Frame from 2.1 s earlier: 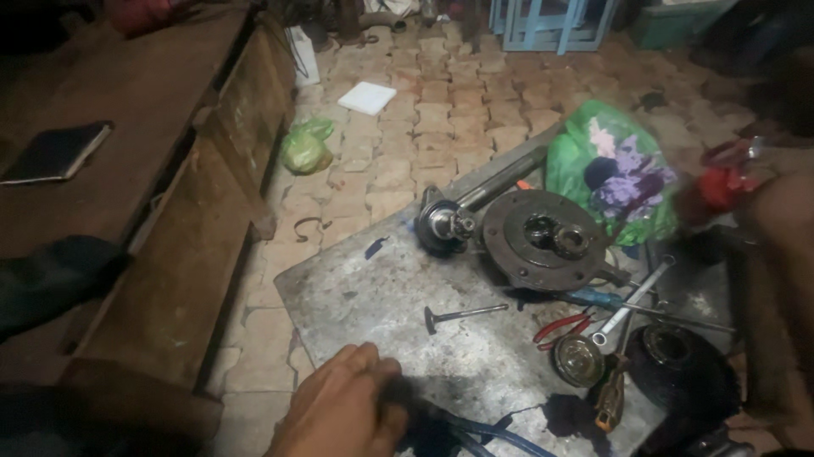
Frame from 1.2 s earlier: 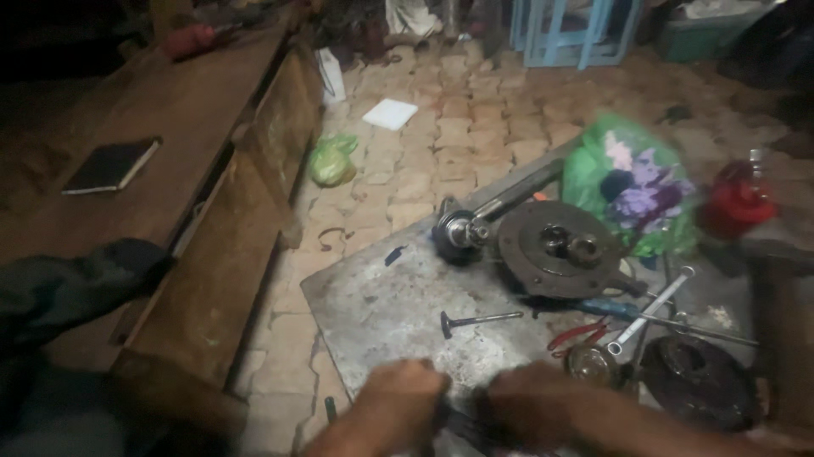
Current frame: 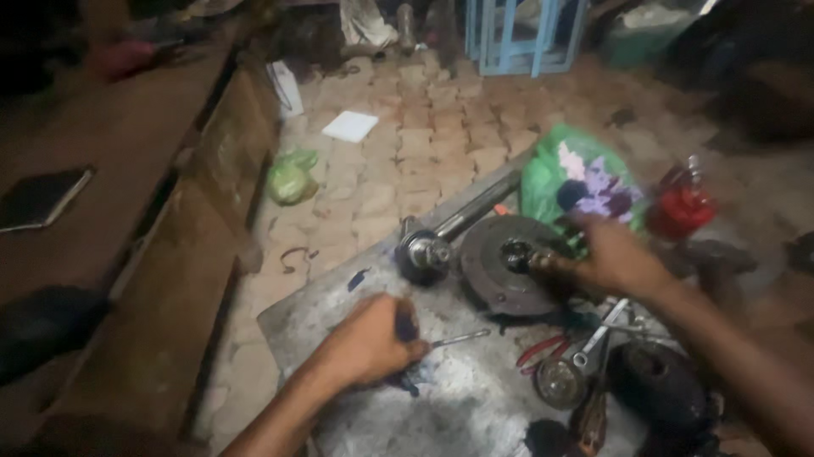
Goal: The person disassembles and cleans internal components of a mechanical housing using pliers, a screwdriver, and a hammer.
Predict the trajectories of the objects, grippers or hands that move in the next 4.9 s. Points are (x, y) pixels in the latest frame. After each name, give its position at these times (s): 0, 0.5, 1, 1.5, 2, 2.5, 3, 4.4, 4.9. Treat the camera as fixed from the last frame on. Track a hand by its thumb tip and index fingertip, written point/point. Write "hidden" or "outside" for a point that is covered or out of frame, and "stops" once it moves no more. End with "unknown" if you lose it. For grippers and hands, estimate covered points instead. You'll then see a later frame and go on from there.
round flanged metal housing: (511, 264) (511, 264) (511, 264) (511, 264) (511, 264) (514, 265) (507, 265) (465, 371) (450, 428)
small metal bearing: (544, 260) (547, 259) (552, 259) (563, 265) (628, 288) stops
large dark purple rag: (402, 343) (368, 315) (366, 340) (378, 355) (375, 361) (375, 361) (375, 361) (360, 368) (361, 374)
left hand: (421, 348)/(407, 331) (381, 327)/(375, 292) (381, 318)/(357, 281) (382, 317)/(359, 277) (378, 317)/(360, 280) (466, 438)/(474, 429) outside/(488, 453) (385, 339)/(371, 315) (396, 331)/(384, 326)
right hand: (549, 262)/(561, 227) (545, 277)/(552, 241) (545, 280)/(553, 237) (557, 276)/(570, 249) (619, 294)/(637, 285) (546, 270)/(558, 220) (500, 319)/(506, 246) (436, 428)/(441, 405) (471, 418)/(464, 362)

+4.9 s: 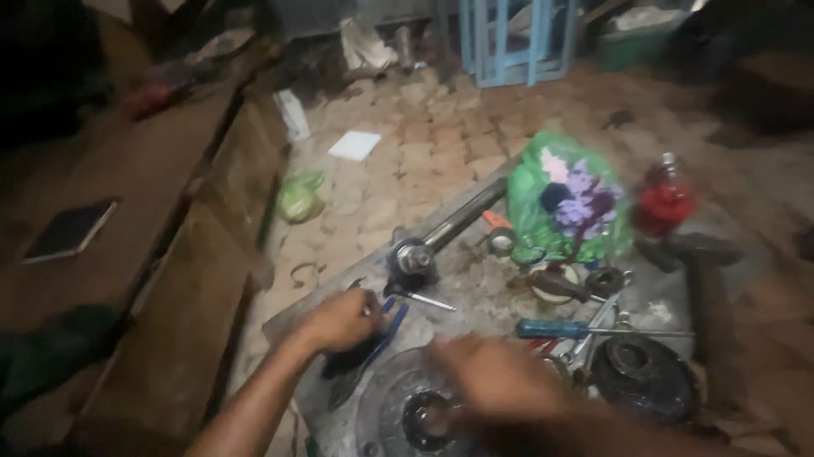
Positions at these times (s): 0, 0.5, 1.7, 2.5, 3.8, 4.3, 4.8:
round flanged metal housing: (426, 409) (430, 404) (413, 363) (390, 372) (408, 361) (420, 360) (419, 358)
blue-handled pliers: (384, 330) (348, 314) stops
large dark purple rag: (343, 358) (337, 313) stops
small dark rag scrap: (519, 422) (519, 422) (519, 422) (502, 421) (491, 293) (501, 288) (501, 288)
left hand: (382, 323)/(373, 320) (409, 333)/(401, 360) (393, 307)/(379, 305) (383, 306)/(366, 329) (432, 296)/(420, 298) (455, 286)/(434, 298) (455, 284)/(436, 296)
right hand: (445, 399)/(441, 349) (473, 356)/(479, 400) (451, 340)/(462, 344) (523, 427)/(524, 420) (487, 330)/(481, 303) (501, 339)/(446, 340) (498, 329)/(434, 331)

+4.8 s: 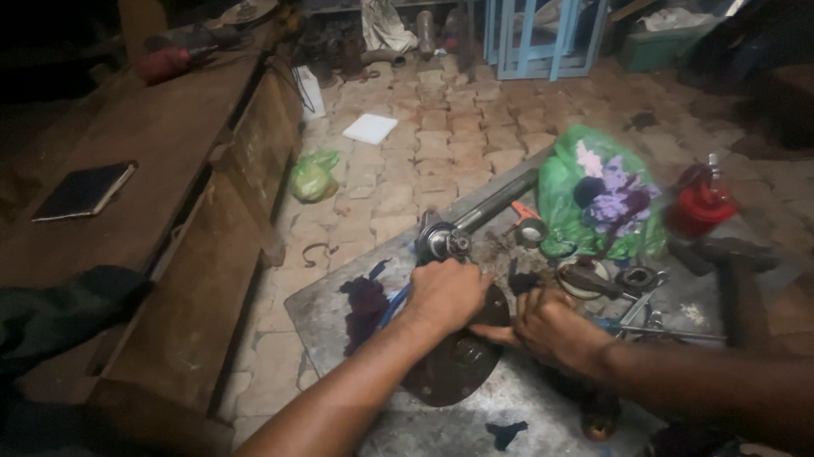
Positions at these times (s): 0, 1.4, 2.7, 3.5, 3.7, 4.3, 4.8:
round flanged metal housing: (454, 349) (456, 343) (466, 341) (470, 336) (467, 336) (463, 340) (452, 343)
left hand: (494, 275)/(471, 287) (489, 273)/(471, 286) (493, 274)/(472, 286) (496, 270)/(474, 284) (495, 268)/(473, 284) (496, 270)/(473, 284) (465, 277)/(453, 286)
right hand: (536, 323)/(470, 322) (503, 386)/(467, 335) (447, 424)/(448, 347) (470, 364)/(476, 353) (490, 344)/(498, 363) (526, 387)/(513, 399) (512, 385)/(519, 415)

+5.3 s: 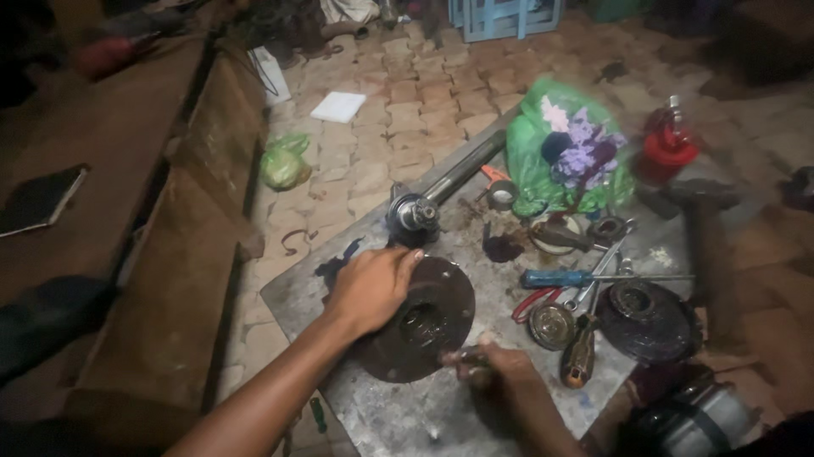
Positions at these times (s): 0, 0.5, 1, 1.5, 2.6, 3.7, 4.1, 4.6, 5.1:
right hand: (484, 337)/(454, 362) (471, 349)/(422, 307) (504, 345)/(439, 316) (475, 395)/(432, 341) (391, 410)/(408, 330) (460, 339)/(426, 338) (573, 274)/(545, 304) (658, 288)/(648, 273) (695, 307)/(680, 297)

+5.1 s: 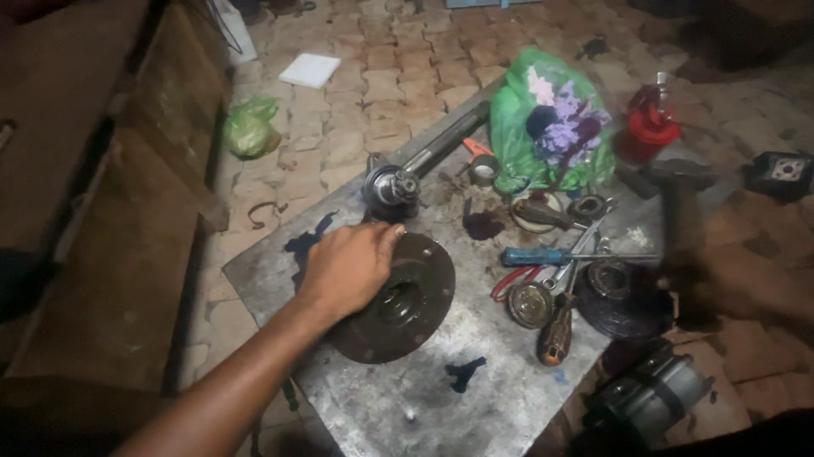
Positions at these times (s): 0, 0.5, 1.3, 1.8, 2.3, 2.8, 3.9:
right hand: (674, 288)/(659, 279) (684, 294)/(665, 282) (685, 300)/(659, 290) (677, 300)/(663, 297) (675, 303)/(657, 292) (670, 312)/(640, 282) (484, 317)/(424, 303)

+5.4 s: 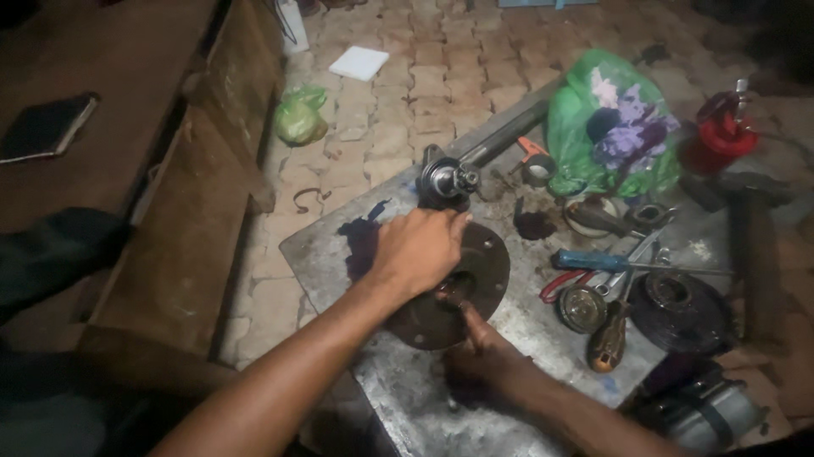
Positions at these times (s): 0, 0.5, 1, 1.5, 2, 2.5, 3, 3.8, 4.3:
right hand: (440, 359)/(436, 301) (535, 347)/(514, 341) (540, 363)/(521, 351) (534, 367)/(515, 347) (532, 372)/(513, 355) (530, 374)/(520, 356) (537, 374)/(512, 352) (691, 317)/(689, 312) (660, 334)/(660, 329)

